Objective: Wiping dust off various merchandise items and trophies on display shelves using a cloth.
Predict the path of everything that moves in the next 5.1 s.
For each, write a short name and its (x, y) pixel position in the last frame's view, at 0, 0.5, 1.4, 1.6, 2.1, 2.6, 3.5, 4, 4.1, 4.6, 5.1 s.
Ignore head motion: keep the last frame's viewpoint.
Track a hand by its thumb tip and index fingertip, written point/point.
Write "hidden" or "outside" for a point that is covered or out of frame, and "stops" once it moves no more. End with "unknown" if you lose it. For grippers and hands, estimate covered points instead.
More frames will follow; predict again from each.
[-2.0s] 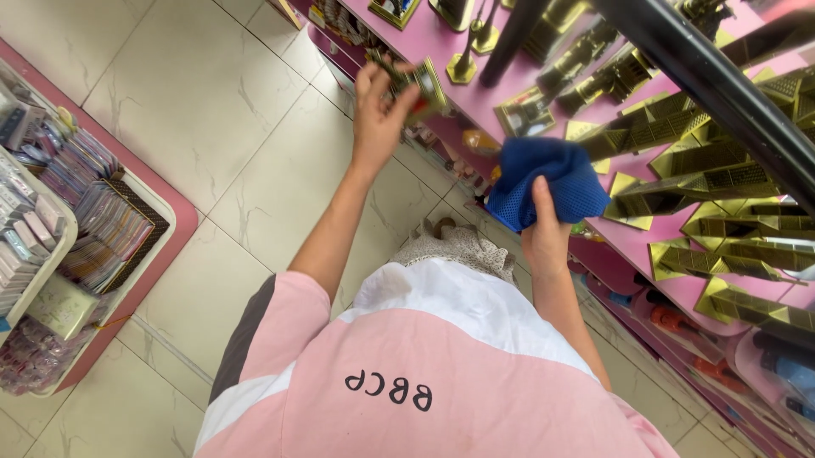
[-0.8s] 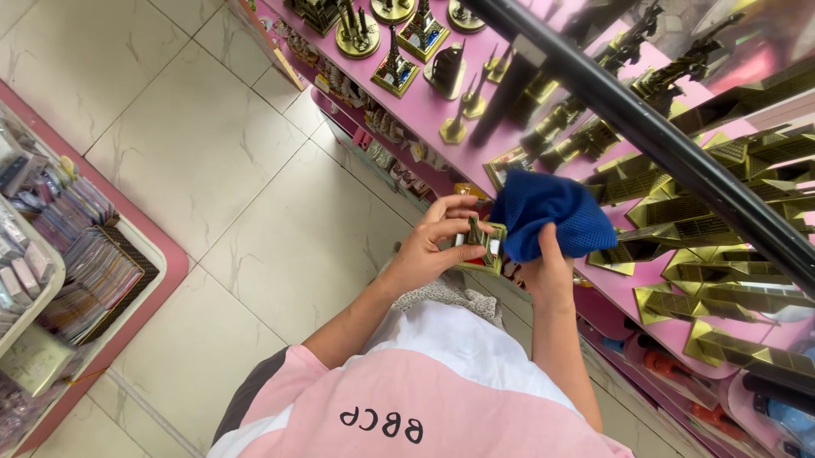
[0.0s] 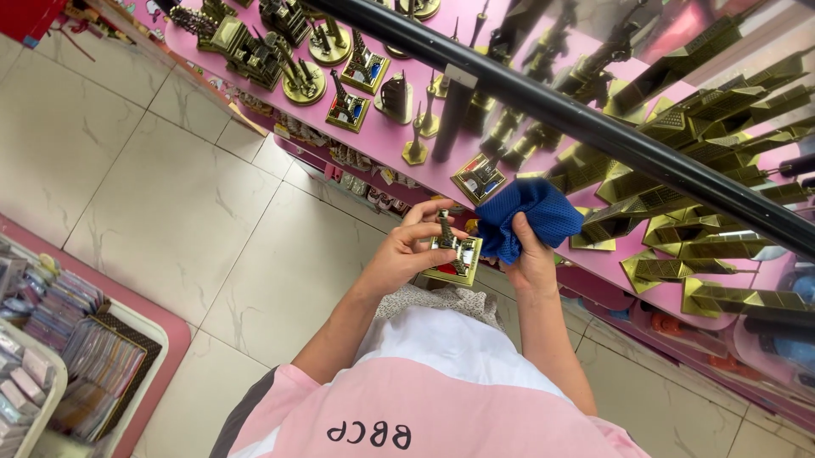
blue cleaning cloth: (527, 214) (475, 246) (415, 241) (438, 247) (462, 239) (421, 259) (499, 264) (508, 276) (506, 276) (510, 290) (527, 316)
small brass tower model on square base: (451, 254) (424, 245) (376, 211) (375, 212) (378, 211) (386, 225) (377, 131) (386, 128) (381, 130) (372, 134) (372, 134)
left hand: (455, 259)/(462, 239) (431, 254)/(438, 235) (402, 221)/(402, 201) (409, 225)/(405, 207) (408, 221)/(403, 203) (413, 233)/(413, 218) (398, 126)/(386, 115) (403, 124)/(387, 111) (396, 124)/(377, 112) (396, 182)/(387, 162) (408, 180)/(407, 168)
right hand: (513, 221)/(511, 203) (440, 256)/(447, 230) (401, 230)/(414, 210) (423, 232)/(433, 227) (433, 238)/(455, 207) (416, 240)/(431, 233) (478, 257)/(501, 244) (487, 267)/(509, 257) (485, 268)/(507, 258) (490, 282)/(514, 274) (507, 302)/(527, 301)

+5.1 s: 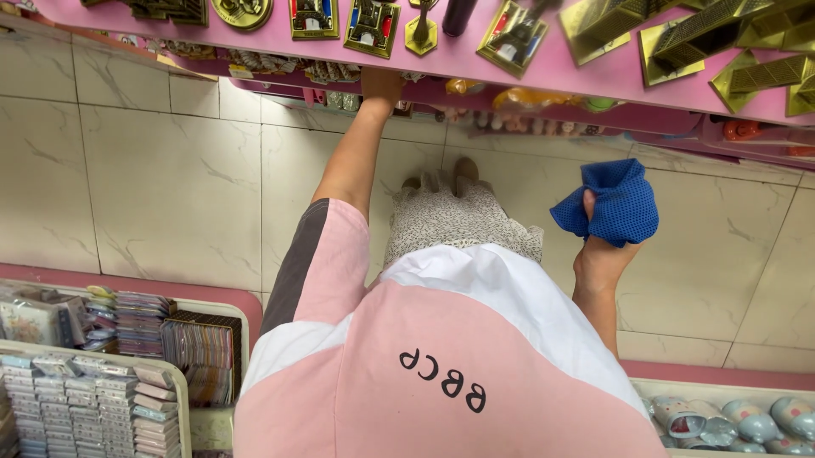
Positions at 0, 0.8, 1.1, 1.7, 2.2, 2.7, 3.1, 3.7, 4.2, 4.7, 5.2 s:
blue cleaning cloth: (614, 204) (589, 187) (582, 179) (494, 149) (526, 148) (514, 152) (522, 147) (608, 157) (506, 210) (544, 197) (625, 228)
model sailing ship with white sails: (411, 76) (419, 88) (420, 102) (474, 211) (515, 226) (523, 244) (539, 228) (538, 180) (561, 191) (568, 193) (594, 371)
left hand: (405, 79)/(398, 64) (405, 78)/(409, 66) (406, 93)/(414, 86) (442, 187)/(460, 171) (480, 220)/(522, 165) (469, 218)/(496, 113) (472, 198)/(489, 155) (471, 154)/(452, 112) (497, 153)/(467, 119) (481, 164)/(460, 124) (419, 213)/(472, 158)
right hand: (585, 195)/(610, 187) (562, 184)/(592, 163) (556, 179)/(586, 157) (497, 150)/(476, 142) (509, 156)/(476, 150) (526, 154)/(472, 161) (534, 154)/(483, 170) (575, 169)/(615, 141) (502, 194)/(509, 169) (538, 183)/(558, 153) (595, 247)/(622, 181)

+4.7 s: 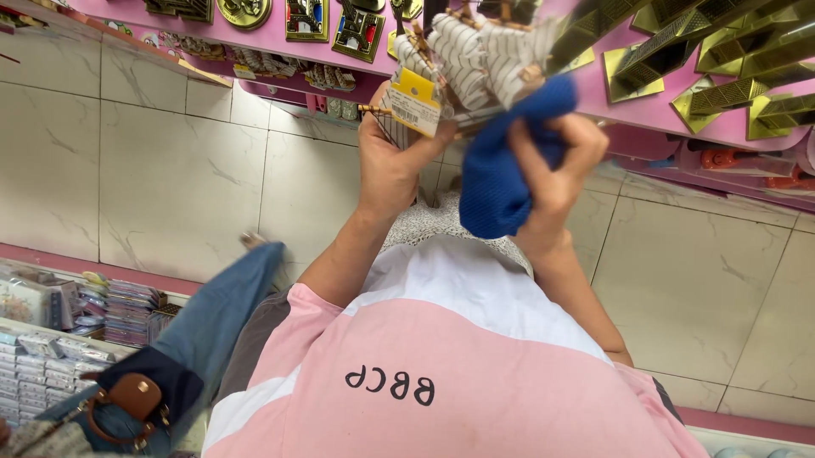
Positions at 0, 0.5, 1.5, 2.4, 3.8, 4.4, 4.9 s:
blue cleaning cloth: (507, 163) (577, 187) (580, 268) (629, 252) (497, 169) (515, 166) (515, 167)
model sailing ship with white sails: (469, 70) (426, 153) (454, 254) (456, 272) (447, 118) (489, 134) (470, 149)
left hand: (450, 131)/(431, 88) (382, 160)/(436, 114) (443, 193)/(521, 179) (435, 245)/(570, 141) (431, 146)/(428, 125) (435, 196)/(435, 104) (453, 136)/(457, 111)
right hand: (503, 151)/(518, 117) (549, 207)/(574, 141) (525, 223)/(521, 201) (599, 270)/(551, 198) (503, 169)/(497, 150) (493, 158)/(488, 141) (483, 170)/(486, 146)

